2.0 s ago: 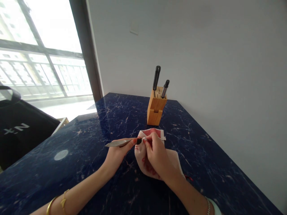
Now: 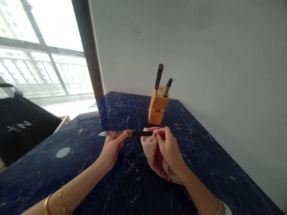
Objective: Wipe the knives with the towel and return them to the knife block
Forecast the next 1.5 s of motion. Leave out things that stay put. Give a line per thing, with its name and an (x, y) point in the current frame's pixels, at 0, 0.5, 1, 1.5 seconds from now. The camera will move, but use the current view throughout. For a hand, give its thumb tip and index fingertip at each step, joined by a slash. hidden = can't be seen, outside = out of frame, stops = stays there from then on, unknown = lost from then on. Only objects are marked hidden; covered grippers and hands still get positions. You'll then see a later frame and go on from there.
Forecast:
black-handled steel knife: (127, 134) (127, 134) (130, 139) (131, 139)
left hand: (129, 131)/(131, 134) (129, 132)/(131, 137) (134, 137)/(135, 140) (135, 137)/(132, 145)
right hand: (158, 132)/(158, 134) (156, 135)/(155, 137) (152, 138)/(150, 138) (149, 140)/(148, 140)

